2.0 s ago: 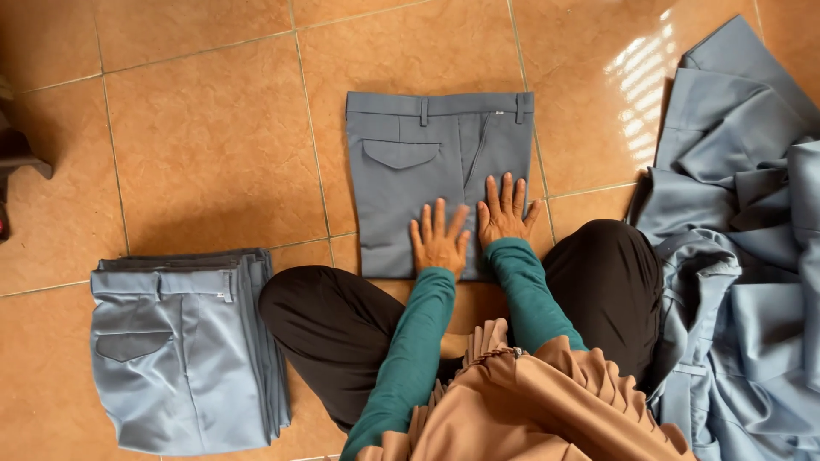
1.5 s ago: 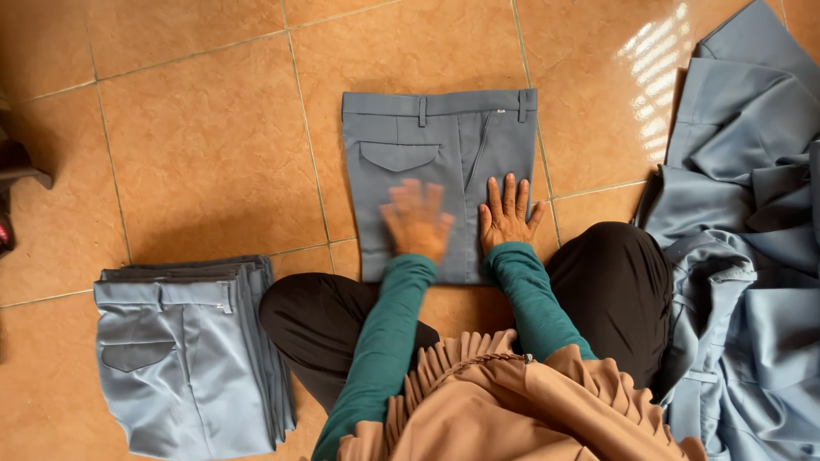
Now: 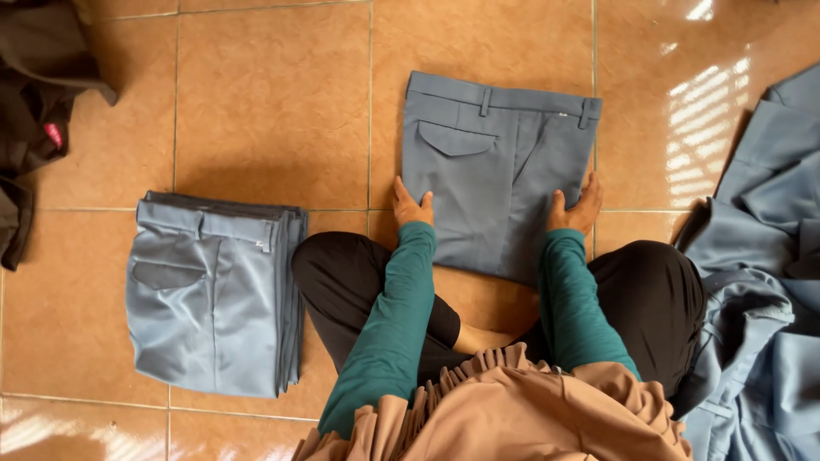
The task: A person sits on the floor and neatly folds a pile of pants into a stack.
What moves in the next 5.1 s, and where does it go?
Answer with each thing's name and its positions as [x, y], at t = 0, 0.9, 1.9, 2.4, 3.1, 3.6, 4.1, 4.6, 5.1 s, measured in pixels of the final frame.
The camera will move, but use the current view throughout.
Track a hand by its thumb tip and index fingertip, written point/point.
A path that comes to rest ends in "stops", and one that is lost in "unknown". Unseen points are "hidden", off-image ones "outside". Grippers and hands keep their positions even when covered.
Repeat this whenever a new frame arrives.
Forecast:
blue-grey trousers: [496, 177] [283, 220] [216, 294] [199, 307] stops
left hand: [430, 194]/[395, 177] [198, 213]/[175, 210] [161, 312]/[133, 317] [216, 264]/[178, 257] [262, 262]/[234, 251] [286, 227]/[257, 208] [333, 216]/[311, 192] [458, 194]/[448, 165] [597, 201]/[596, 169]
right hand: [557, 190]/[594, 170] [327, 240]/[337, 195] [274, 331]/[274, 291] [252, 236]/[240, 207] [264, 252]/[247, 230] [290, 214]/[282, 184] [337, 199]/[338, 171] [473, 185]/[485, 162] [615, 194]/[641, 171]

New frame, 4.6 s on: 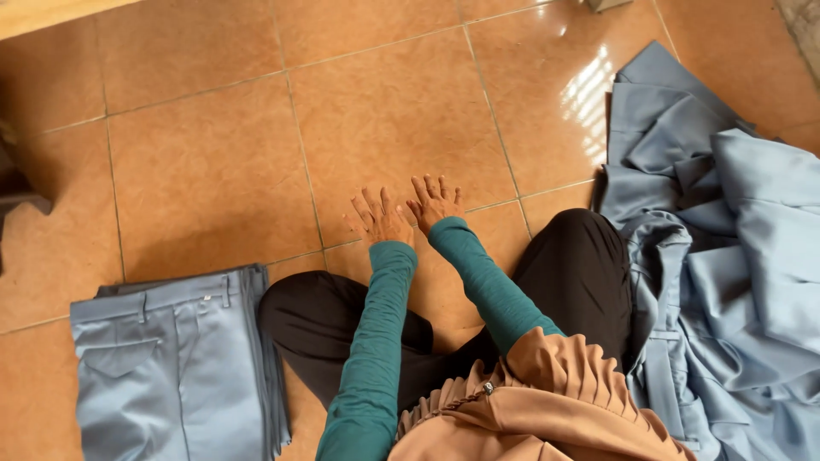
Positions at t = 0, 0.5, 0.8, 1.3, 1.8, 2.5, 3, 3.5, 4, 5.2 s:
blue-grey trousers: [771, 230] [771, 230] [771, 230] [762, 247] [755, 245] [689, 238] [714, 216] [653, 125] [563, 140] [505, 160]
left hand: [396, 208]/[381, 186] [511, 185]/[503, 161] [676, 230]/[688, 202] [750, 303]/[779, 280] [735, 253]/[713, 203] [614, 180]/[585, 181] [546, 197]/[591, 161] [525, 166]/[507, 177] [425, 178]/[444, 191] [339, 206]/[332, 222]
right hand: [409, 200]/[415, 179] [524, 177]/[539, 154] [709, 236]/[738, 220] outside [688, 264]/[694, 260] [636, 320]/[630, 306] [745, 265]/[753, 251] [579, 49]/[582, 30] [466, 218]/[460, 183] [444, 197]/[434, 186]

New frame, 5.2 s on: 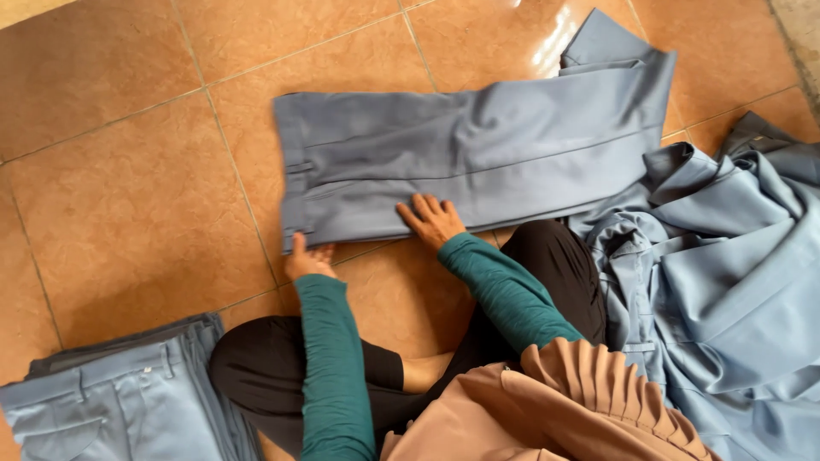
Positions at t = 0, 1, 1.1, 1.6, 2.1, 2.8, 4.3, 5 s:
blue-grey trousers: [474, 156] [371, 180] [366, 181] [347, 172] [340, 138] [339, 186] stops
left hand: [299, 232]/[296, 247] [262, 273]/[286, 278] [296, 253]/[323, 262] [279, 195]/[302, 197] [208, 174]/[228, 158] [351, 232]/[349, 217] [334, 241]/[334, 237] [420, 178]/[414, 153]
right hand: [409, 217]/[397, 206] [428, 207]/[426, 207] [416, 210]/[419, 213] [468, 173]/[468, 174] [486, 99]/[476, 110] [483, 165]/[495, 146] [498, 187]/[501, 176] [425, 177]/[422, 155]

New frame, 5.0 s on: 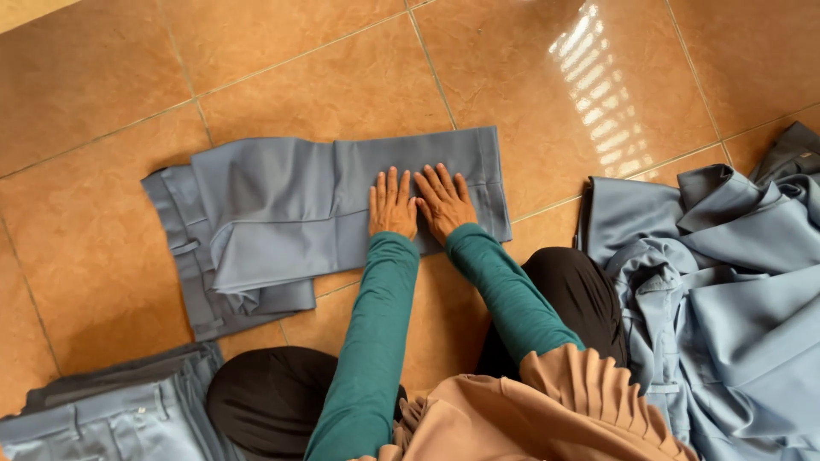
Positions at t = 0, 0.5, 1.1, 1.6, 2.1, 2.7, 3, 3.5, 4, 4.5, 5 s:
blue-grey trousers: [331, 211] [331, 211] [325, 210] [388, 206] [435, 216] [379, 217] [371, 221] [371, 221] [371, 218] [376, 221] [383, 275]
left hand: [414, 199]/[407, 173] [425, 190]/[420, 161] [363, 213]/[339, 193] [433, 212]/[417, 186] [541, 205]/[533, 173] [392, 207]/[366, 189] [426, 219]/[417, 192] [433, 207]/[421, 183] [431, 207]/[420, 182] [428, 262]/[400, 235] [481, 349]/[446, 288]
right hand: [418, 200]/[415, 176] [427, 188]/[425, 161] [479, 192]/[504, 184] [570, 152]/[567, 129] [612, 159]/[605, 139] [421, 197]/[418, 176] [416, 202]/[417, 175] [486, 147]/[506, 115] [534, 150]/[559, 136] [535, 180]/[546, 172] [506, 226]/[515, 212]

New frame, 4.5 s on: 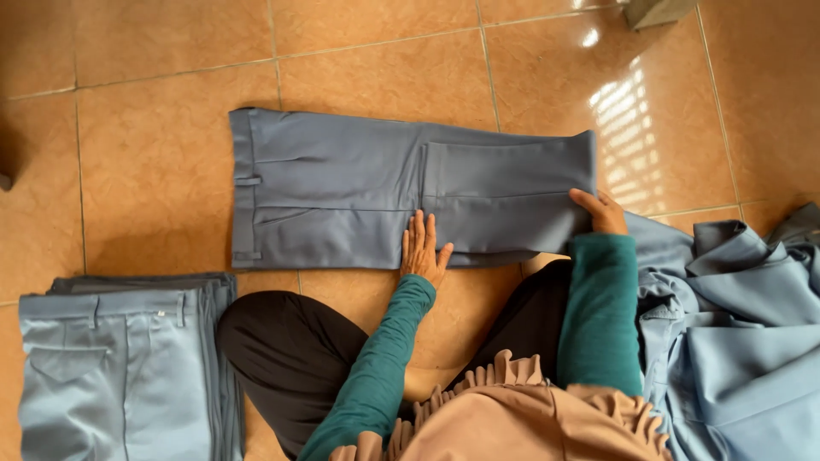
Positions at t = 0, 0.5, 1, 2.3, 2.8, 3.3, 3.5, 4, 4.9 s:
blue-grey trousers: [416, 195] [422, 231] [399, 218] stops
left hand: [452, 246]/[432, 216] [487, 332]/[464, 272] [487, 318]/[493, 315] [396, 240]/[388, 217] [370, 248]/[357, 226] [371, 250]/[359, 224] [372, 248]/[361, 223] [371, 244]/[360, 219] [362, 238]/[333, 224]
right hand: [569, 191]/[579, 187] [548, 202]/[556, 194] [430, 271]/[430, 247] [463, 242]/[452, 213] [433, 237]/[432, 212] [369, 239]/[361, 216] [433, 176]/[434, 150] [426, 194]/[426, 169] [457, 228]/[476, 203]

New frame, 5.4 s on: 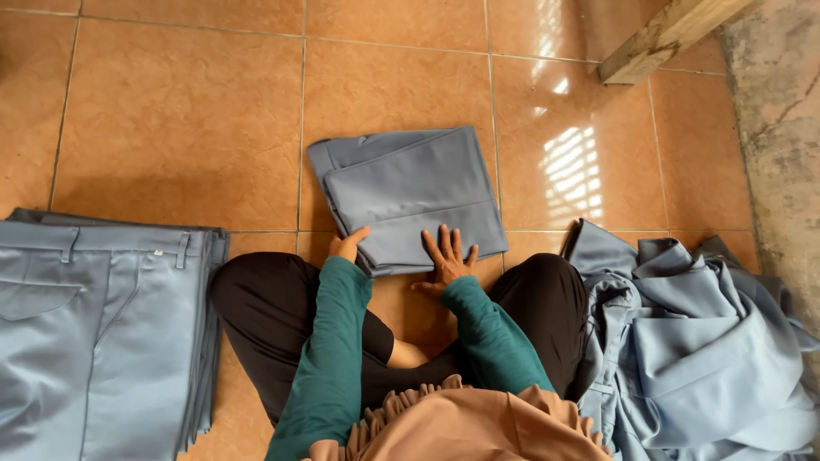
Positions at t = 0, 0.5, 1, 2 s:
blue-grey trousers: [410, 201] [385, 204] [427, 199] [348, 212]
left hand: [371, 232]/[336, 235] [415, 173]/[368, 151] [364, 252]/[345, 261] [277, 251]/[261, 235]
right hand: [413, 290]/[424, 233] [416, 261]/[423, 247] [449, 236]/[446, 240] [432, 142]/[441, 128]

